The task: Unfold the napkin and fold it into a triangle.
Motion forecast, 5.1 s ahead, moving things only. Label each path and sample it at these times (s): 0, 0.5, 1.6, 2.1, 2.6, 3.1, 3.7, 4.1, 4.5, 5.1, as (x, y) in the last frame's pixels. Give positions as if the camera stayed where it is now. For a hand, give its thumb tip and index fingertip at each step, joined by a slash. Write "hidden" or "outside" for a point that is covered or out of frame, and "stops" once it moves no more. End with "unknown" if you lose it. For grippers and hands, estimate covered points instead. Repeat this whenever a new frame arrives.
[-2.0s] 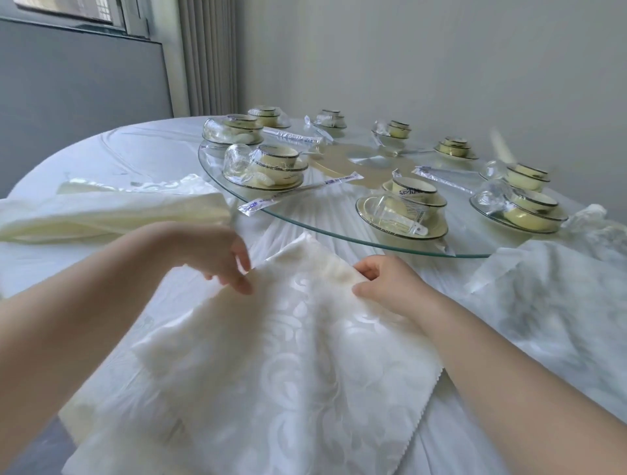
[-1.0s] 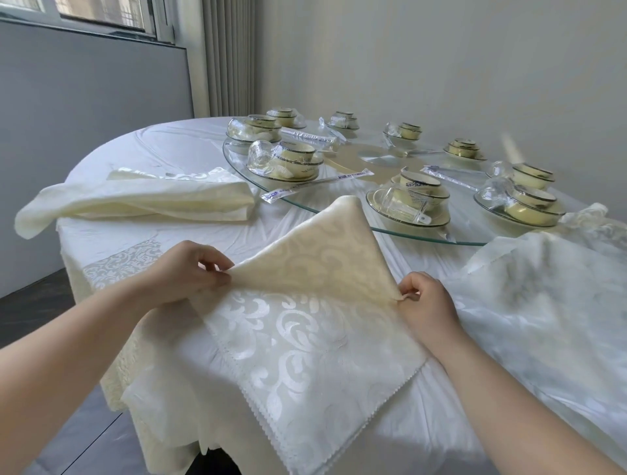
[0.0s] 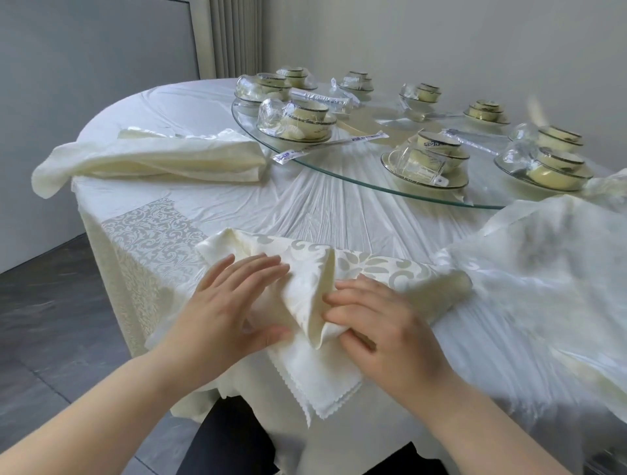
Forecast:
cream damask napkin: (318, 299) (325, 310) (345, 318) (323, 322) (312, 318) (321, 315) (329, 320) (333, 322) (338, 328) (321, 129)
left hand: (299, 322)/(290, 265) (278, 337)/(296, 301) (337, 281)/(335, 240) (309, 263)/(305, 215) (254, 256)/(231, 217) (200, 249)/(219, 236) (235, 269)/(230, 257) (233, 272)/(232, 265) (280, 282)/(280, 269) (225, 70)/(221, 84)
right hand: (338, 315)/(323, 313) (339, 376)/(321, 371) (405, 284)/(417, 256) (326, 267)/(310, 237) (331, 277)/(304, 240) (333, 263)/(307, 250) (366, 289)/(353, 253) (369, 301)/(369, 273) (391, 302)/(388, 285) (420, 145)/(411, 152)

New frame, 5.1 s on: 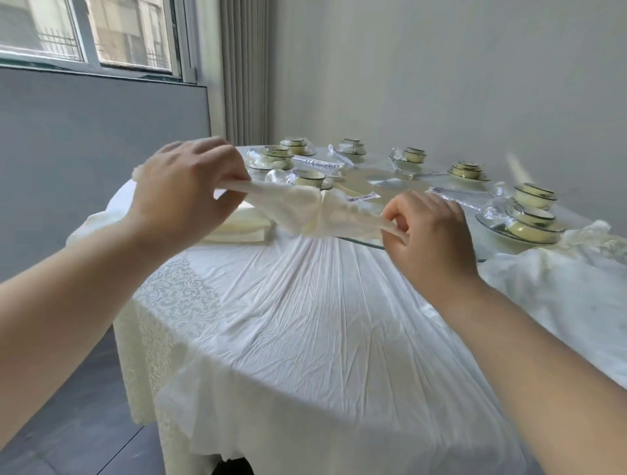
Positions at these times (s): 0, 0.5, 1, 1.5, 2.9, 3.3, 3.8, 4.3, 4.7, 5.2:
cream damask napkin: (315, 211) (280, 333) (264, 335) (267, 330) (335, 327) (338, 340) (325, 346) (333, 340) (328, 331) (370, 304)
left hand: (243, 174)/(239, 180) (222, 357)/(220, 354) (171, 360)/(140, 360) (211, 310)/(207, 324) (373, 349)/(375, 371) (359, 366)/(366, 302) (332, 283)/(334, 265) (309, 395)/(336, 337) (290, 364)/(307, 358) (365, 270)/(368, 232)
right hand: (394, 220)/(387, 225) (330, 369)/(321, 350) (265, 355)/(251, 326) (264, 342)/(263, 322) (380, 330)/(361, 303) unknown

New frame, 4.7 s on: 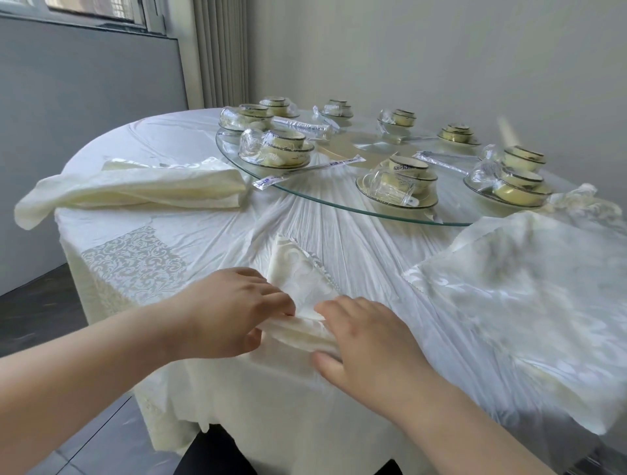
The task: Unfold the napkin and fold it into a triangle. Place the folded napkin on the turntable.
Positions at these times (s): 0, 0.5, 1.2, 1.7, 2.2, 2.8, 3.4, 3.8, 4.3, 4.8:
cream damask napkin: (302, 299) (349, 266) (351, 270) (366, 159) (327, 165) (323, 164) (326, 151) (321, 158) (313, 155) (318, 153)
left hand: (260, 334)/(280, 327) (340, 232)/(344, 189) (297, 282)/(306, 251) (293, 205)/(288, 176) (286, 199)/(291, 173) stops
right hand: (311, 355)/(315, 337) (368, 255)/(368, 259) (340, 256)/(345, 248) (363, 130)/(365, 135) (341, 138)/(352, 139) (324, 142)/(355, 137) (335, 161)/(353, 142) (327, 168)/(346, 148) (309, 159)/(343, 138) (311, 162)/(352, 138)

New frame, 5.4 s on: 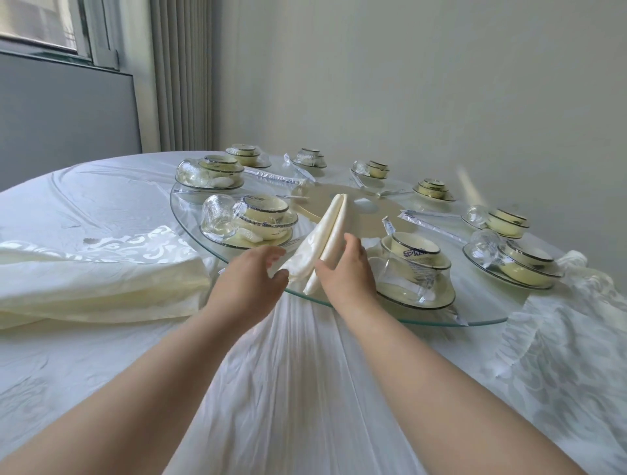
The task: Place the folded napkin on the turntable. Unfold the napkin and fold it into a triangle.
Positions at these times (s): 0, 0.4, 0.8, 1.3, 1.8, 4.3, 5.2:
cream damask napkin: (568, 372) (568, 372) (568, 372) (568, 372) (568, 372) (356, 387) (354, 431)
left hand: (282, 262)/(282, 241) (312, 265)/(305, 255) (287, 255)/(290, 250) (298, 260)/(280, 230) outside/(335, 375) outside (364, 396)/(343, 388)
right hand: (319, 255)/(344, 228) (320, 264)/(338, 235) (320, 264)/(338, 230) (325, 268)/(348, 232) (473, 418)/(472, 363) outside unknown

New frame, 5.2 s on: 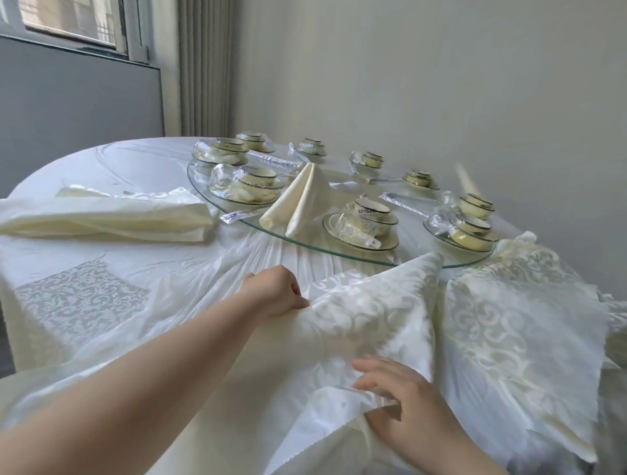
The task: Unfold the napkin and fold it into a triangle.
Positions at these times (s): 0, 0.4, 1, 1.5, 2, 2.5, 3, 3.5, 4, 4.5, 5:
cream damask napkin: (323, 362) (319, 361) (261, 351) (267, 337) (253, 335) (255, 333) (253, 332) (256, 331) (274, 323) (289, 358) (313, 369)
left hand: (307, 294)/(296, 292) (304, 287)/(294, 288) (210, 237)/(200, 213) (297, 318)/(280, 334) (211, 273)/(193, 281) (239, 279)/(213, 306) (199, 253)/(193, 274) (200, 254)/(195, 274) (203, 258)/(191, 282) (225, 268)/(205, 294) (284, 259)/(271, 266)

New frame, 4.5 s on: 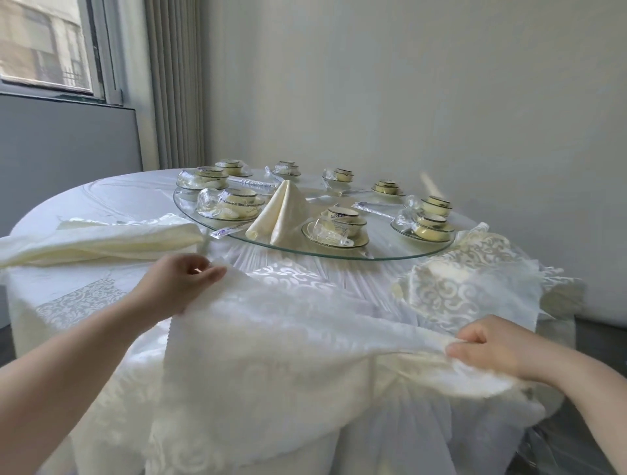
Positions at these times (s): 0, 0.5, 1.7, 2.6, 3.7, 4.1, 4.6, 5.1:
cream damask napkin: (284, 362) (308, 354) (261, 349) (261, 334) (245, 336) (248, 344) (270, 350) (274, 351)
left hand: (223, 265)/(209, 286) (271, 261)/(260, 268) (219, 324)/(224, 306) (61, 387)/(45, 392) outside outside/(5, 376) (263, 302)/(256, 273) (262, 308)/(263, 295)
right hand: (440, 349)/(479, 354) (360, 299)/(360, 292) (333, 277)/(330, 277) (271, 322)/(269, 294) (275, 326)/(268, 296) (274, 323)/(260, 297) (276, 321)/(264, 304) (301, 280)/(300, 262)

